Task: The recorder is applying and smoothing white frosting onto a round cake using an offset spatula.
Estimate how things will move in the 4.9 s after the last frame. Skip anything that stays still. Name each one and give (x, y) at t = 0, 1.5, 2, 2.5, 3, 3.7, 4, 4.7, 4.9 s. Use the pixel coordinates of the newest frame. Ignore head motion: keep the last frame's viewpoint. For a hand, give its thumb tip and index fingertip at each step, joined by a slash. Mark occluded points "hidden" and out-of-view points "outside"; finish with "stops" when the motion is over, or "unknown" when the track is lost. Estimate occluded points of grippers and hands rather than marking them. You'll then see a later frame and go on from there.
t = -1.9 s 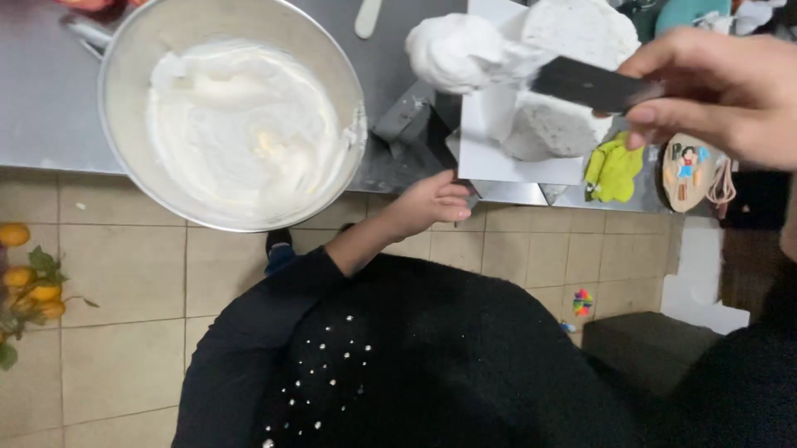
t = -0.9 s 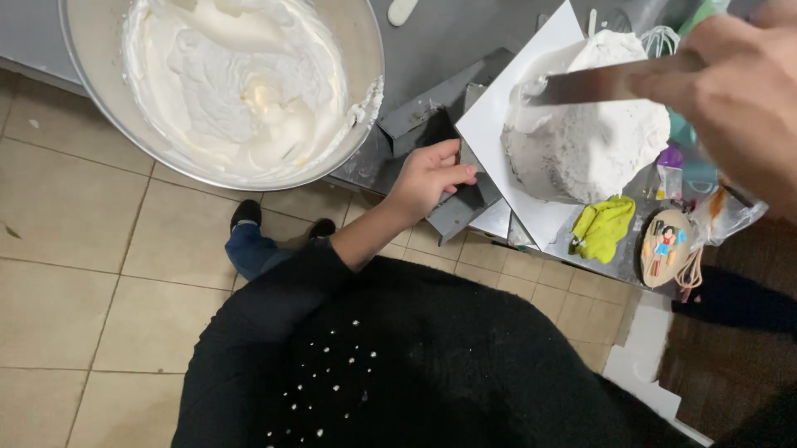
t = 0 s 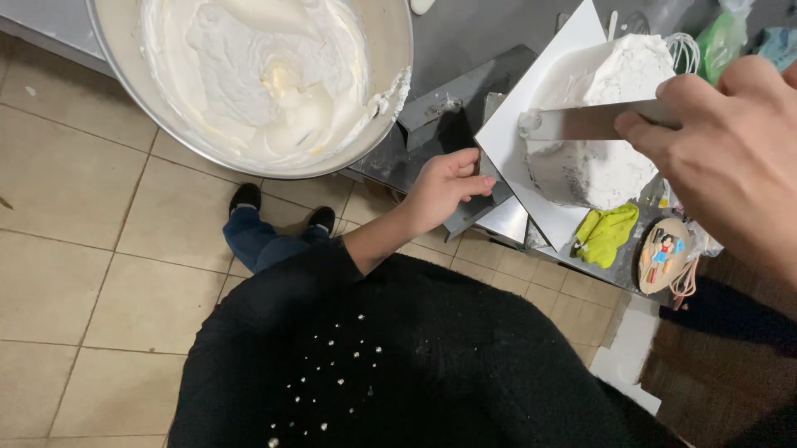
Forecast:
metal icing spatula with wooden handle: (616, 121) (617, 33) (606, 177) outside (391, 78) (529, 87) (694, 120) (641, 151) (626, 135)
white frosted cake on square board: (598, 124) (589, 119) (604, 122) (598, 102) (628, 132) (628, 132) (628, 132) (634, 153) (626, 152)
gray metal cake turntable: (489, 174) (480, 177) (489, 163) (489, 149) (504, 172) (504, 172) (504, 172) (504, 178) (505, 184)
left hand: (490, 181)/(497, 172) (483, 190)/(492, 169) (478, 132)/(484, 107) (484, 150)/(486, 124) (503, 173)/(502, 162) (484, 154)/(494, 132) (486, 151)/(486, 128) (500, 181)/(505, 161) (504, 192)/(512, 170)
right hand: (678, 141)/(636, 106) (648, 70)/(637, 54) (659, 195)/(623, 168) (634, 51)/(604, 32) (436, 83)/(406, 69) (569, 104)/(554, 85) (764, 141)/(740, 114) (700, 184)/(655, 154) (680, 151)/(641, 132)

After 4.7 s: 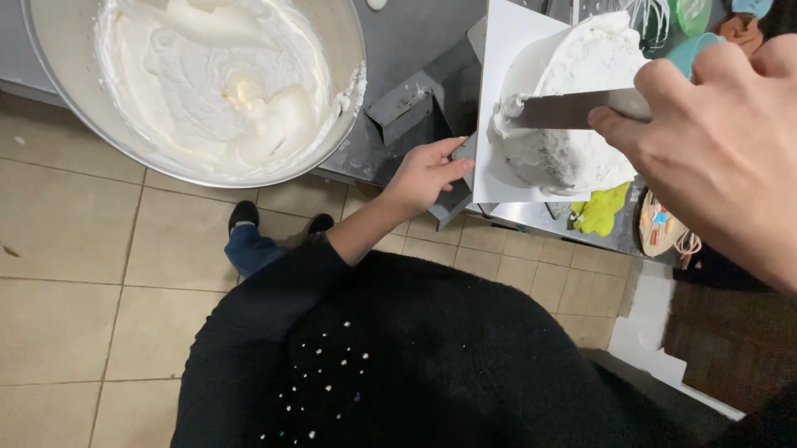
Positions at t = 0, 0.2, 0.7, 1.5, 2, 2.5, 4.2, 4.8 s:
metal icing spatula with wooden handle: (595, 108) (578, 93) (587, 133) (568, 102) (598, 11) (572, 145) (439, 16) (360, 121)
white frosted cake on square board: (573, 106) (564, 106) (559, 105) (550, 98) (557, 95) (559, 108) (557, 107) (600, 92)
gray metal cake turntable: (466, 156) (467, 161) (464, 163) (463, 163) (469, 161) (459, 142) (471, 146) (474, 172)
left hand: (470, 161)/(475, 141) (475, 171)/(482, 149) (472, 172)/(482, 150) (473, 175)/(480, 154) (477, 175)/(481, 154) (459, 142)/(468, 126) (459, 123)/(459, 113) (477, 129)/(477, 132)
right hand: (658, 134)/(611, 109) (634, 102)/(594, 88) (650, 156)/(602, 125) (622, 108)/(597, 92) (648, 39)/(614, 22) (618, 161)/(587, 138) (548, 18)/(486, 2) (403, 121)/(386, 101)

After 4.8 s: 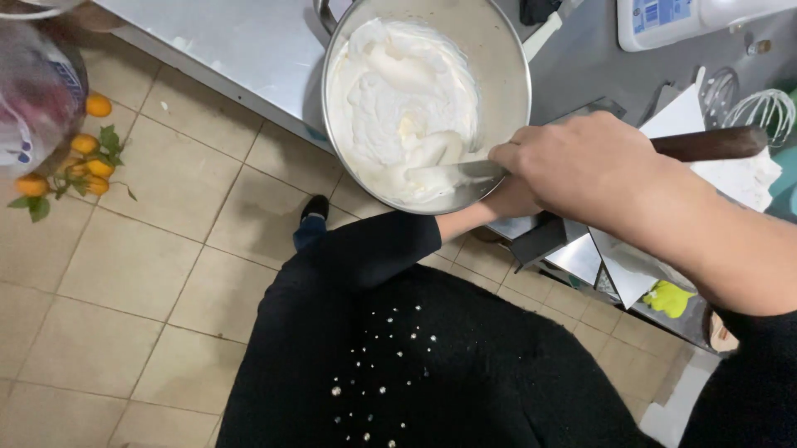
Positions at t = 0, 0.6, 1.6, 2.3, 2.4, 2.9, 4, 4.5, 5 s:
metal icing spatula with wooden handle: (492, 168) (718, 184) (726, 157) (696, 177) (692, 177) (662, 244) (676, 191) (694, 125) (664, 233)
white frosted cake on square board: (710, 187) (656, 199) (660, 199) (655, 201) (654, 201) (658, 203) (657, 202) (653, 196) (656, 192)
gray metal cake turntable: (563, 230) (538, 202) (552, 234) (553, 237) (552, 237) (554, 239) (553, 233) (553, 237) (544, 203)
left hand: (576, 193)/(574, 194) (536, 194)/(540, 164) (559, 262)/(570, 254) (559, 264)/(568, 256) (559, 264)/(567, 257) (558, 265)/(568, 258) (556, 257)/(564, 253) (553, 262)/(561, 256) (542, 206)/(554, 199)
right hand: (534, 176)/(519, 156) (754, 232)/(729, 207) (774, 191)/(738, 156) (736, 222)/(708, 194) (741, 212)/(704, 176) (723, 284)/(687, 242) (733, 223)/(699, 191) (761, 137)/(734, 131) (726, 267)/(690, 227)

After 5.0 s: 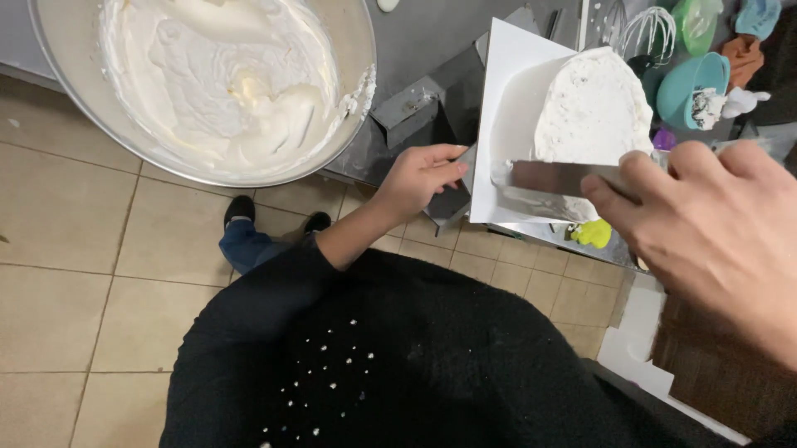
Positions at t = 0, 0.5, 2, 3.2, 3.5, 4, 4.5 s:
metal icing spatula with wooden handle: (579, 179) (590, 102) (583, 99) (570, 105) (563, 130) (564, 169) (584, 60)
white frosted cake on square board: (573, 134) (575, 137) (563, 143) (557, 148) (557, 141) (562, 145) (561, 147)
gray metal cake turntable: (467, 164) (470, 171) (474, 202) (474, 205) (470, 199) (472, 204) (474, 207)
left hand: (464, 168)/(477, 158) (468, 173)/(479, 158) (485, 233)/(492, 225) (482, 229)/(484, 227) (477, 224)/(484, 220) (478, 223)/(486, 218) (480, 230)/(483, 224)
right hand: (641, 206)/(603, 169) (644, 129)/(618, 105) (638, 105)/(602, 87) (624, 139)/(601, 106) (622, 151)/(606, 121) (614, 202)/(588, 163) (667, 79)/(627, 64)

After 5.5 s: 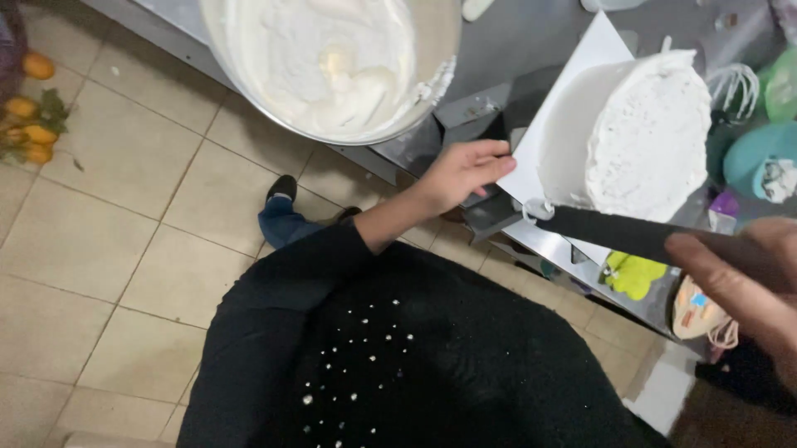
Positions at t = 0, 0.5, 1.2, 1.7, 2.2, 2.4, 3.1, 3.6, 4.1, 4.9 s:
metal icing spatula with wooden handle: (641, 236) (396, 91) (668, 121) (633, 176) (624, 159) (622, 153) (621, 189) (657, 75) (625, 186) (629, 172)
white frosted cake on square board: (623, 137) (643, 123) (626, 138) (625, 142) (617, 135) (617, 130) (617, 129) (617, 134) (619, 126) (624, 126)
gray metal cake turntable: (508, 187) (503, 204) (503, 191) (511, 183) (508, 184) (509, 184) (511, 176) (510, 179) (514, 162) (506, 176)
left hand: (504, 158)/(507, 154) (516, 186)/(526, 157) (505, 183)/(519, 155) (504, 172)/(510, 149) (505, 168)/(515, 146) (505, 172)/(515, 147) (500, 139)/(508, 121) (499, 150)/(509, 137) (503, 110)/(512, 97) (514, 176)/(526, 172)
right hand: (701, 292)/(663, 245) (445, 90)/(431, 77) (714, 173)/(683, 134) (705, 219)/(651, 175) (683, 192)/(646, 154) (692, 182)/(650, 148) (686, 220)/(644, 183) (721, 105)/(665, 79) (677, 216)/(649, 179) (693, 200)/(659, 168)

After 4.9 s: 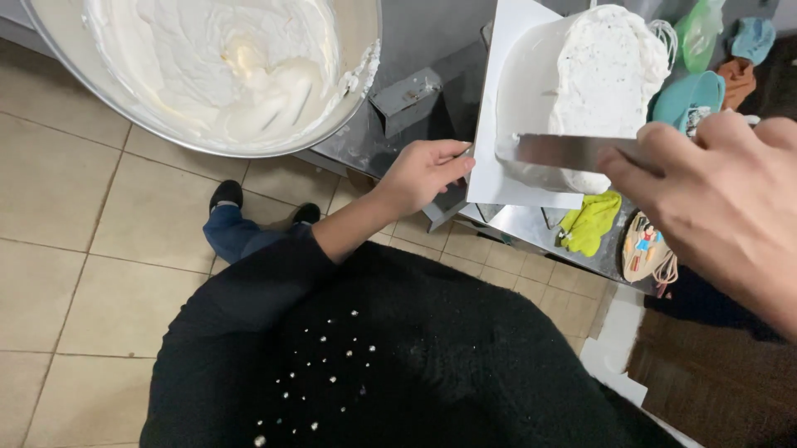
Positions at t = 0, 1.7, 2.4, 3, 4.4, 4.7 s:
metal icing spatula with wooden handle: (589, 153) hidden (368, 91) (641, 144) (594, 154) (597, 112)
white frosted cake on square board: (579, 102) (596, 108) (587, 129) (595, 107) stops
gray metal cake turntable: (466, 164) (486, 172) (485, 162) (477, 136) (479, 141) (478, 134)
left hand: (474, 164)/(486, 158) (477, 139)/(483, 129) (484, 152)/(492, 127) (461, 121)/(468, 102) stops

